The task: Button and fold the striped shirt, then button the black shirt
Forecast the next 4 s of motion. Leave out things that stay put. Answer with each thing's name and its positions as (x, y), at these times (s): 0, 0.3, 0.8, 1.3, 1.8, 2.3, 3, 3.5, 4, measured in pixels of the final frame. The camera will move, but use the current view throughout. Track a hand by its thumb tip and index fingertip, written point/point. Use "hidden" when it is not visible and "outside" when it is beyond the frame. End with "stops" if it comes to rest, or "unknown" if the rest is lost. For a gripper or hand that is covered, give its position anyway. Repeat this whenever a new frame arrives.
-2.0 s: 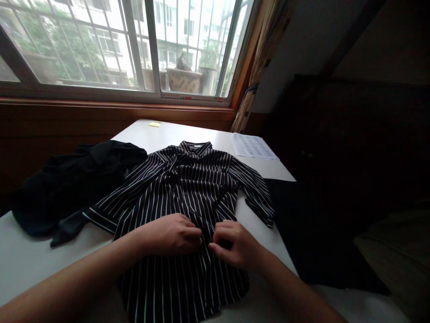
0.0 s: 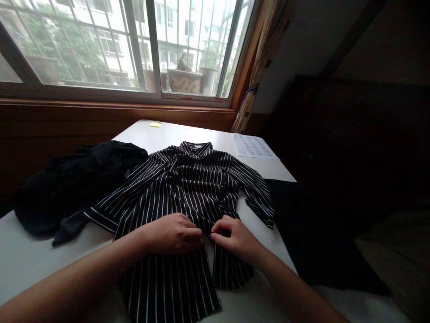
right hand: (213, 237)/(212, 239) (211, 236)/(211, 238) (209, 238)/(209, 240) (207, 238)/(207, 240) (208, 235)/(207, 241) (209, 231)/(212, 247) (206, 238)/(205, 241) (204, 248)/(204, 241) (204, 246)/(204, 241)

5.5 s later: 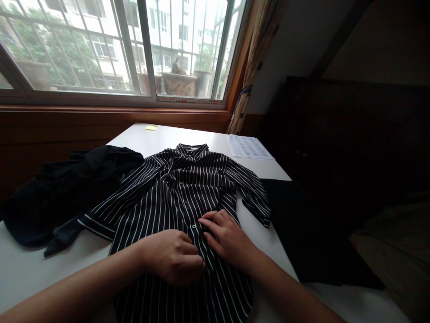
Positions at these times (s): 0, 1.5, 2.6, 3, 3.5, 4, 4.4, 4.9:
left hand: (201, 269)/(192, 271) (193, 252)/(182, 261) (195, 247)/(185, 253) (193, 246)/(186, 253) (192, 249)/(192, 251) (193, 248)/(188, 254) stops
right hand: (207, 234)/(198, 221) (207, 250)/(205, 249) stops

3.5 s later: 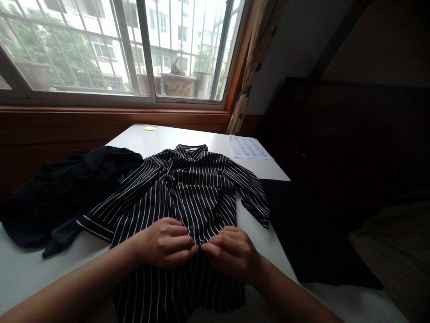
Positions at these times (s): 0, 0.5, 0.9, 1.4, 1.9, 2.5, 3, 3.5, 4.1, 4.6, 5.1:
left hand: (192, 249)/(192, 251) (193, 248)/(187, 255) (191, 251)/(187, 256) (192, 250)/(185, 257) (193, 251)/(184, 258) (192, 243)/(195, 241) (192, 242)/(193, 239) (195, 246)/(188, 246) (192, 252)/(181, 256) (191, 249)/(184, 252) (192, 249)/(185, 254)
right hand: (209, 253)/(204, 251) (208, 253)/(205, 251) (208, 252)/(204, 250) (208, 252)/(205, 250) (210, 249)/(207, 248) (209, 251)/(205, 249) (201, 258)/(202, 244) (201, 252)/(201, 244) (202, 256)/(202, 248) (200, 261)/(201, 252) (207, 256)/(205, 251)

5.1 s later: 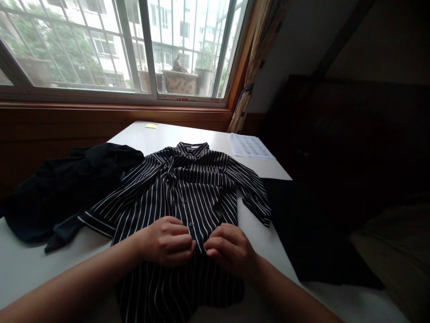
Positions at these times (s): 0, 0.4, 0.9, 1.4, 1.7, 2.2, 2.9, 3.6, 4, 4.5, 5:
left hand: (192, 247)/(185, 252) (192, 239)/(191, 238) (188, 227)/(193, 227) (190, 228)/(190, 229) (191, 230)/(193, 228) (192, 232)/(196, 229) (196, 234)/(192, 235) (195, 230)/(195, 228) stops
right hand: (207, 254)/(205, 249) (199, 243)/(200, 230) (206, 236)/(207, 232) (203, 235)/(203, 235) (206, 235)/(206, 237) (203, 238)/(204, 239) (204, 232)/(204, 233) (203, 238)/(204, 240) (205, 237)/(206, 239) (201, 236)/(200, 238) (208, 227)/(207, 230)

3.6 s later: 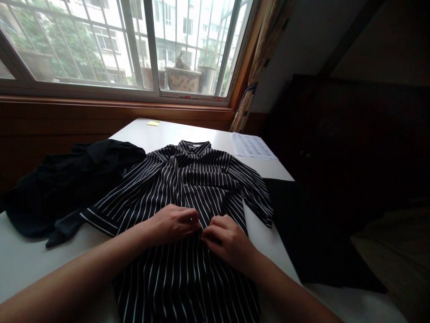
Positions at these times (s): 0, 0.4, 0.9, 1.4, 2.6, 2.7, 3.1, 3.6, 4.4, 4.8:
right hand: (205, 237)/(206, 239) (207, 236)/(208, 238) (203, 235)/(202, 237) (210, 226)/(209, 229) (212, 232)/(211, 234) (212, 229)/(211, 231) (209, 224)/(208, 226) (202, 228)/(201, 229) (202, 242)/(203, 244) (200, 235)/(200, 232)

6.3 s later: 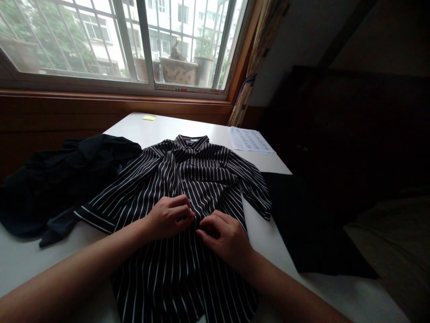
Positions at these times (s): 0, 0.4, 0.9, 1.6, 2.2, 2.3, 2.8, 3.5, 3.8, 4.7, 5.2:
left hand: (193, 215)/(190, 217) (191, 216)/(189, 218) (191, 215)/(189, 220) (193, 220)/(201, 216) (195, 219)/(201, 218) (196, 220)/(202, 218) (196, 220)/(200, 219) (194, 220)/(195, 219) (192, 221)/(194, 220) (195, 226)/(197, 227) (195, 225)/(193, 227)
right hand: (200, 229)/(202, 227) (204, 226)/(205, 231) (204, 228)/(202, 225) (207, 226)/(203, 225) (206, 224)/(206, 219) (205, 225)/(203, 219) (205, 224)/(203, 225) (206, 226)/(206, 230) (207, 223)/(207, 227) (202, 220)/(202, 223) (203, 227)/(204, 230)

